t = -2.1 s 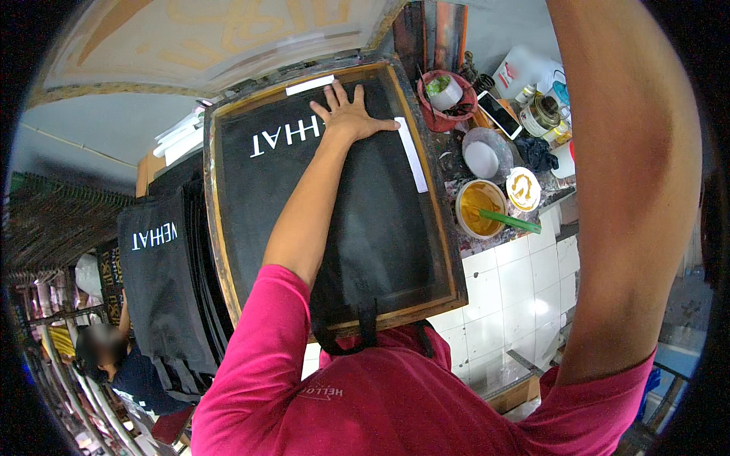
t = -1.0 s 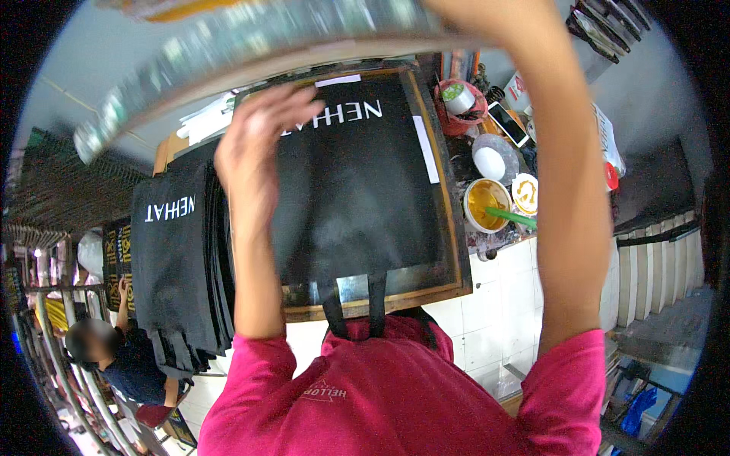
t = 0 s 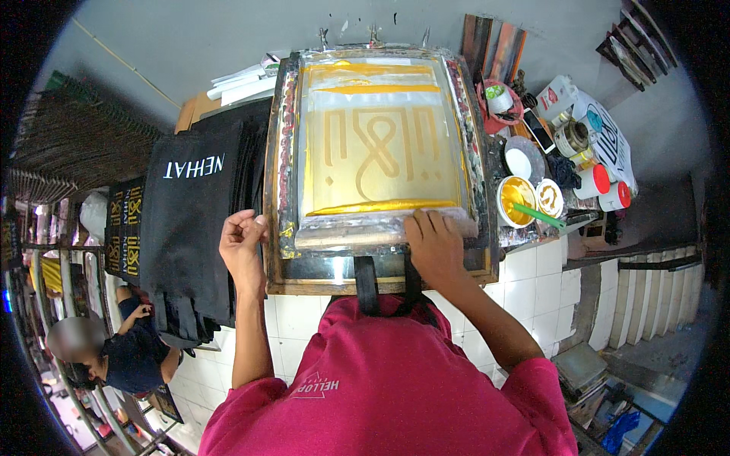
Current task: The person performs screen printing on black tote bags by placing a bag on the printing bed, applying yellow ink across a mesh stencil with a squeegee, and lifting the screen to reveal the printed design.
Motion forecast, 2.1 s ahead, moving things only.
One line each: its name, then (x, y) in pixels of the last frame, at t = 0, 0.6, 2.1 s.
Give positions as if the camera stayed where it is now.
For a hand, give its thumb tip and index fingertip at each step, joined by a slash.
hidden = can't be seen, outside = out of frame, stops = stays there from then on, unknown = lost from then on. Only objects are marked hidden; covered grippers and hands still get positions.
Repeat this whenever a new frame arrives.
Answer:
wooden squeegee: (382, 234) (365, 81) (376, 234)
left hand: (261, 217)/(255, 213) (252, 221)/(261, 225) (333, 250)/(330, 229)
right hand: (414, 235)/(412, 221) (400, 90)/(401, 71) (420, 243)/(431, 223)

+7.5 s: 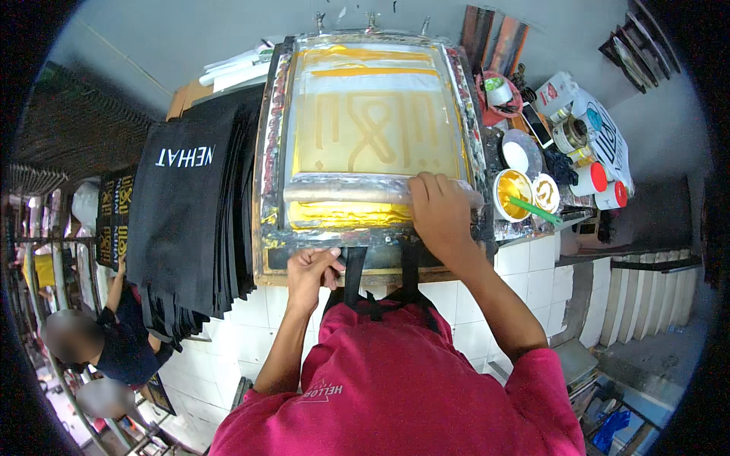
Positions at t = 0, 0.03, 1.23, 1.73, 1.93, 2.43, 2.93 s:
wooden squeegee: (379, 192) (379, 189) (357, 55) (355, 90) (354, 113) (362, 226) (371, 228)
left hand: (335, 250)/(336, 257) (335, 250)/(337, 258) (308, 242)/(325, 241) (321, 98)/(314, 87) (318, 123)/(312, 108) (312, 236)/(314, 214) (306, 250)/(246, 217)
right hand: (413, 194)/(420, 184) (412, 192)/(419, 182) (385, 63)/(397, 46) (378, 105)/(405, 86) (382, 127)/(409, 109) (409, 228)/(415, 208) (421, 222)/(425, 205)

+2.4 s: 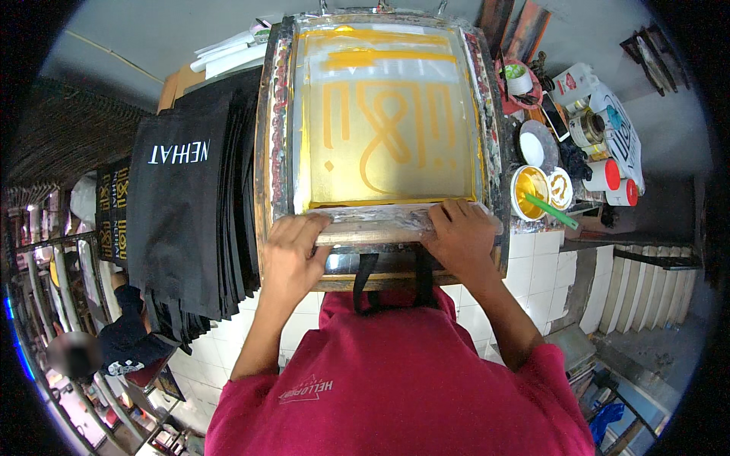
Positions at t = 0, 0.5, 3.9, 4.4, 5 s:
framed mesh printing screen: (386, 131) (394, 124) hidden hidden outside
black NEHHAT tote bag: (179, 210) (179, 210) (379, 155) (382, 149) (394, 265)
left hand: (324, 240)/(327, 217) (317, 254)/(253, 231) (469, 104)/(439, 51) (473, 97)/(434, 44) (342, 54)/(386, 33)
right hand: (427, 230)/(436, 211) (444, 231)/(450, 215) unknown

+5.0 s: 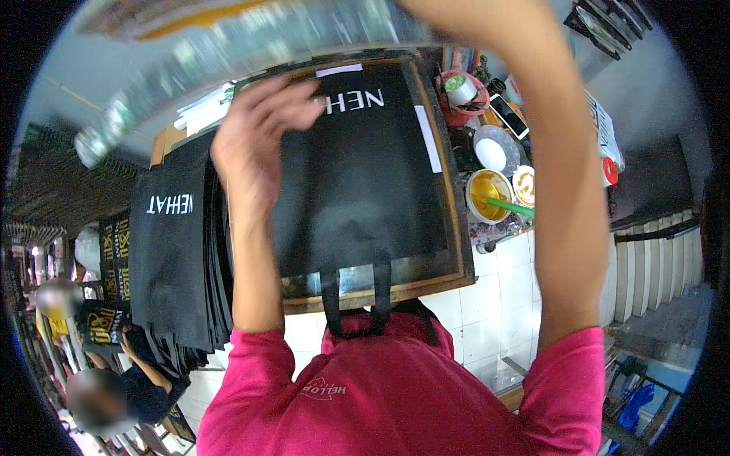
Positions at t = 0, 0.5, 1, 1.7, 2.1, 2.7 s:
framed mesh printing screen: (245, 40) (317, 174) (318, 172) (308, 172) stops
wooden squeegee: (160, 16) (331, 237) (342, 265) (290, 93) (289, 109) (306, 189)
left hand: (220, 140)/(260, 104) (298, 284)/(315, 282) (298, 286)/(314, 294) (259, 219)/(266, 224) (258, 127)/(249, 115) (272, 207)/(263, 193)
right hand: outside (355, 233)/(356, 222) (364, 260)/(362, 250) (322, 94)/(320, 74) (316, 115)/(337, 92) (341, 188)/(363, 167)

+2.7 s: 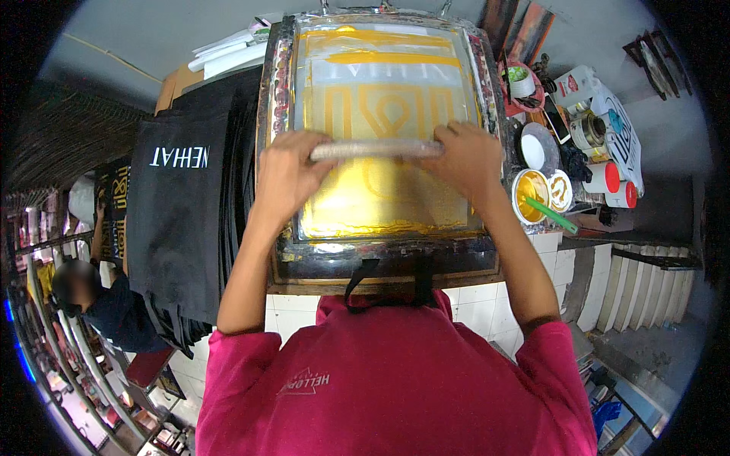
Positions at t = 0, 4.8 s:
black NEHHAT tote bag: (178, 214) (385, 153)
left hand: (333, 161)/(325, 142) (467, 104)/(430, 46)

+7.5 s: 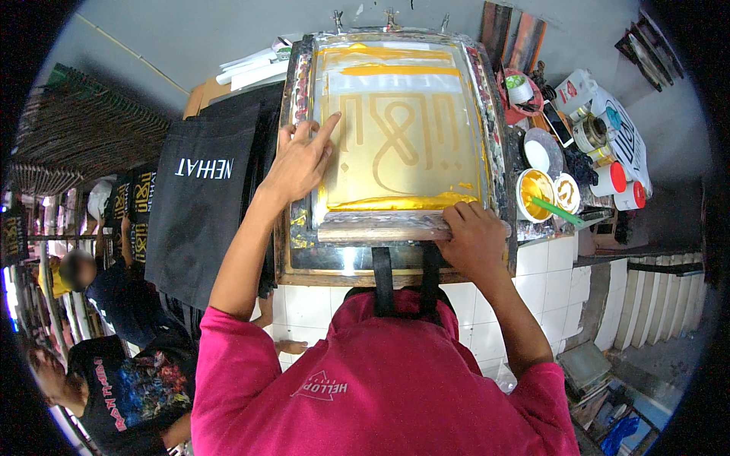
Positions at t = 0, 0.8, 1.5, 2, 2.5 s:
wooden squeegee: (405, 229) (389, 121) (374, 62) (380, 123) (388, 227)
left hand: (328, 152)/(337, 112) (272, 229)/(262, 221) (330, 78)/(324, 57) (342, 132)/(339, 116) (336, 245)/(340, 217)
right hand: (438, 234)/(450, 222) (429, 129)/(434, 112) (400, 78)/(426, 63) (406, 135)/(436, 116) (429, 231)/(444, 214)

